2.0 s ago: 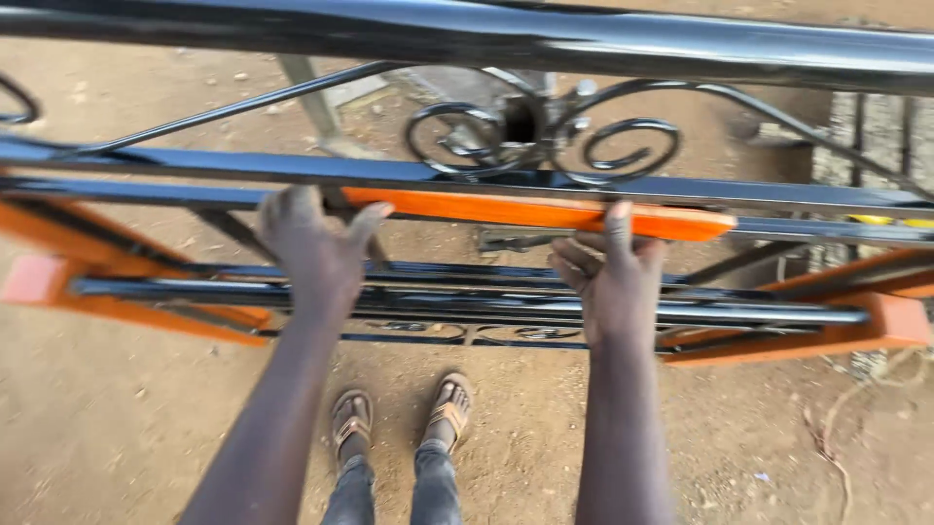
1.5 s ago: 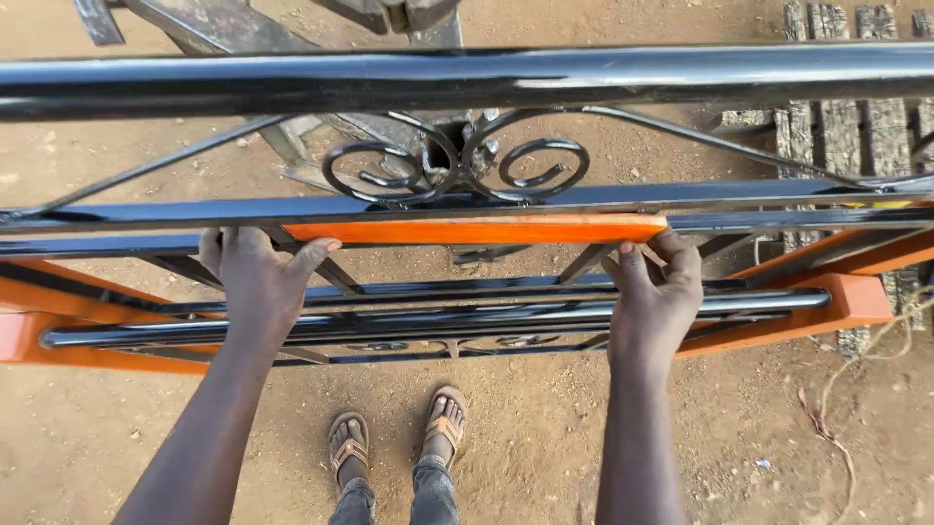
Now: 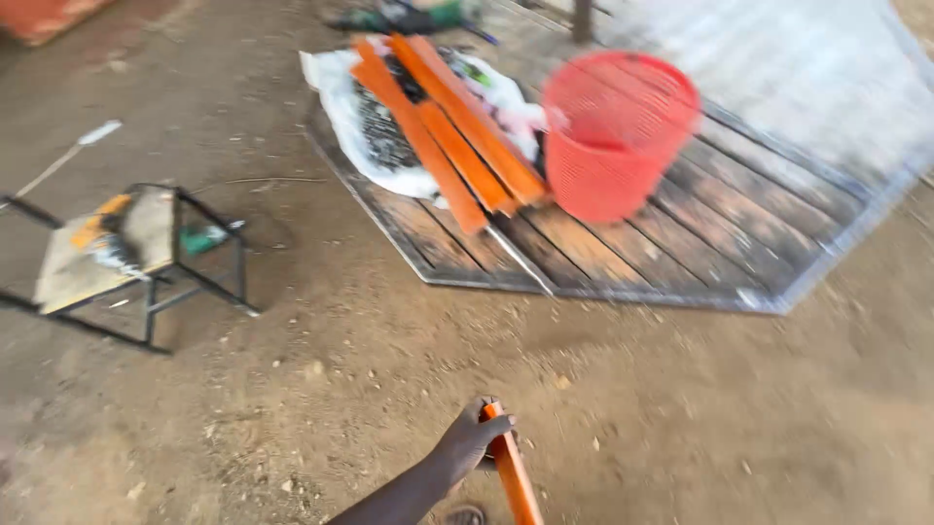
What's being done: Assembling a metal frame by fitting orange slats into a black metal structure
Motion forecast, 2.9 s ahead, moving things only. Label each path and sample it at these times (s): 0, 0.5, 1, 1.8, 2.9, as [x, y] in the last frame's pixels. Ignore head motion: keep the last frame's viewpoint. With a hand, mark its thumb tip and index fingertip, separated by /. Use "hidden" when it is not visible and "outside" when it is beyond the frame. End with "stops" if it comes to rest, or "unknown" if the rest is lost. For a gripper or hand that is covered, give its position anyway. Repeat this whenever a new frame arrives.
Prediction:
short orange wooden slat: [515, 478] [513, 396] [489, 210] [488, 93] hidden
short orange wooden slat: [467, 157] [467, 157] [467, 157] [452, 168] outside
left hand: [514, 416]/[506, 409] [507, 342]/[506, 335] [450, 208]/[449, 207] [442, 158]/[443, 163] outside

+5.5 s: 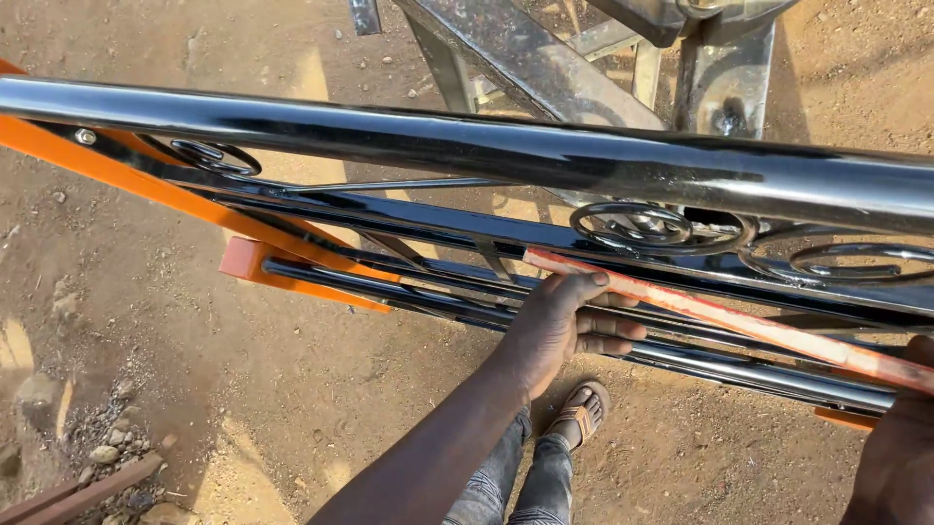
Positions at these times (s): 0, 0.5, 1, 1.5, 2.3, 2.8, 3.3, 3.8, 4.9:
short orange wooden slat: [730, 318] [725, 302] [668, 283] [693, 279] [676, 276] [661, 276] [696, 277] [676, 269] [683, 266]
left hand: [609, 277]/[617, 292] [576, 266]/[587, 280] [562, 268]/[570, 282] [549, 271]/[520, 287] [514, 270]/[481, 232] [517, 272]/[474, 235] [522, 261]/[477, 243] [533, 262]/[475, 268] [542, 262]/[484, 244]

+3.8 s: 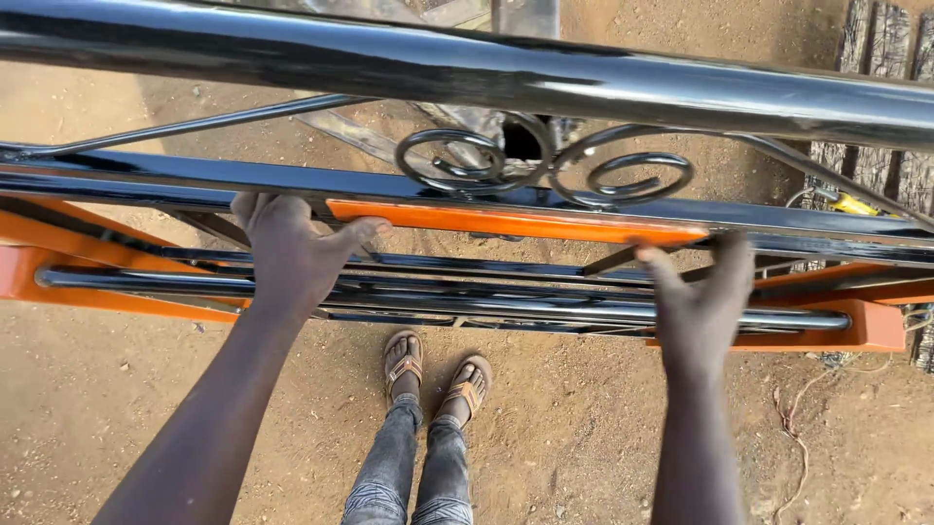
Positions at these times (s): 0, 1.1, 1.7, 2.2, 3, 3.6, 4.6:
short orange wooden slat: [518, 223] [524, 220] [539, 220] [541, 218] [524, 204] stops
small black metal frame with orange posts: [452, 306] [452, 306] [452, 306] [452, 306] [454, 302] [437, 361] [463, 271]
left hand: [380, 225]/[318, 238] [390, 224]/[325, 211] [387, 221]/[321, 240] [388, 226]/[315, 225] [362, 312]/[333, 276] [386, 420]/[391, 427] [319, 512]/[329, 507]
right hand: [644, 245]/[716, 231] [632, 235]/[739, 213] [633, 232]/[699, 216] [629, 232]/[695, 231] [514, 333]/[542, 304] [508, 416]/[518, 395] [507, 326]/[532, 281]

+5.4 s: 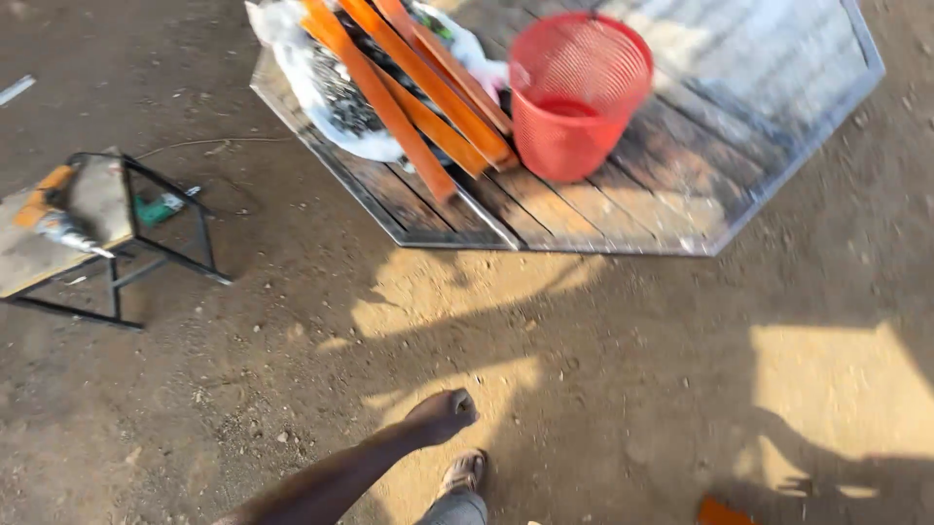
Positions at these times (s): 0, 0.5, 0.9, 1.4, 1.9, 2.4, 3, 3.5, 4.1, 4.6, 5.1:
long orange wooden slat: [423, 80] [423, 80] [423, 80] [423, 80] [418, 106] [419, 101] [460, 50] [654, 173] outside outside outside
left hand: [479, 419]/[467, 421] [454, 291]/[438, 300] [418, 185]/[419, 198] [398, 122]/[393, 135] [401, 56]/[394, 83] [401, 52]/[405, 72] [409, 19]/[424, 30] [507, 180]/[534, 154] outside outside outside

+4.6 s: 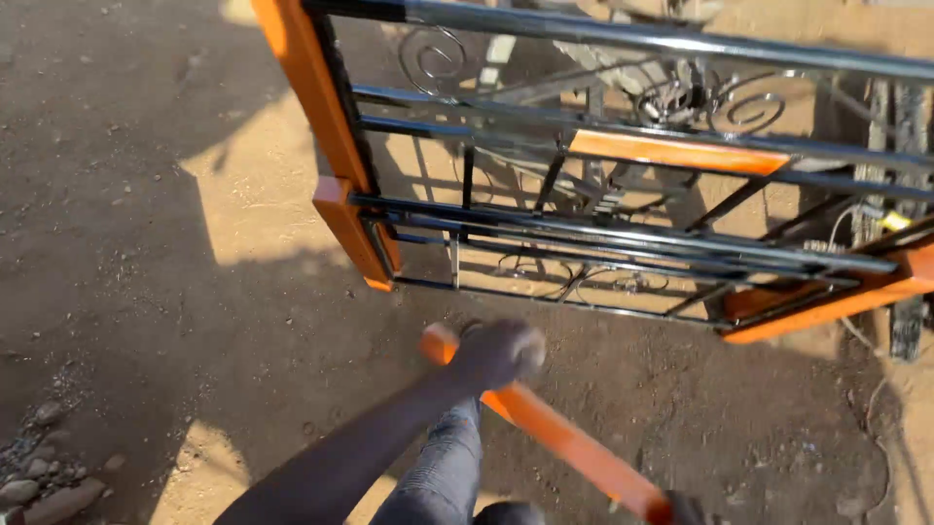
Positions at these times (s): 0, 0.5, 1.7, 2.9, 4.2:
long orange wooden slat: [546, 414] [688, 326] [609, 255] [598, 253] [577, 244]
small black metal frame with orange posts: [591, 260] [600, 274] [569, 365] stops
left hand: [534, 349]/[536, 345] [560, 255]/[550, 234] [551, 207]/[550, 226] [540, 211]/[546, 224] [528, 210]/[536, 225]

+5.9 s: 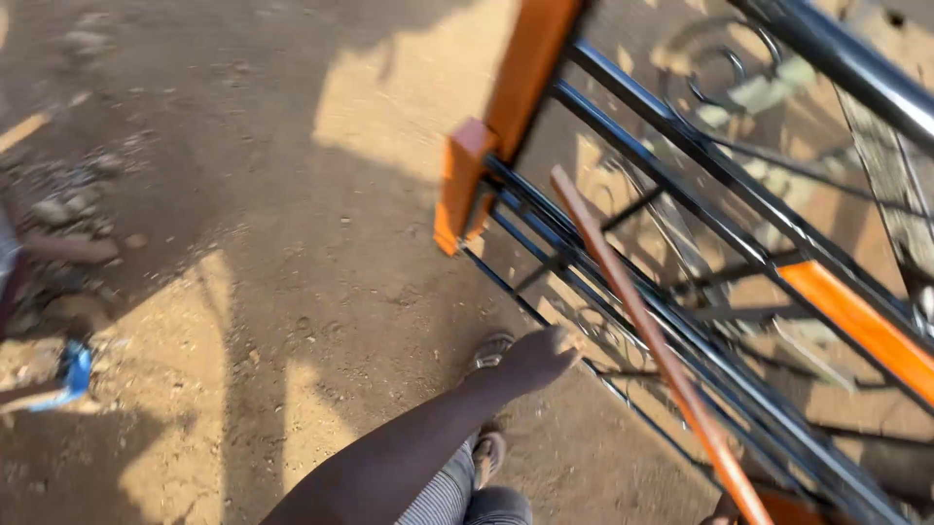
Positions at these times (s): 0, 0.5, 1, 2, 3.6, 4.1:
long orange wooden slat: hidden [98, 521] outside outside outside outside
left hand: [573, 358]/[568, 342] outside/[82, 509] outside outside outside outside

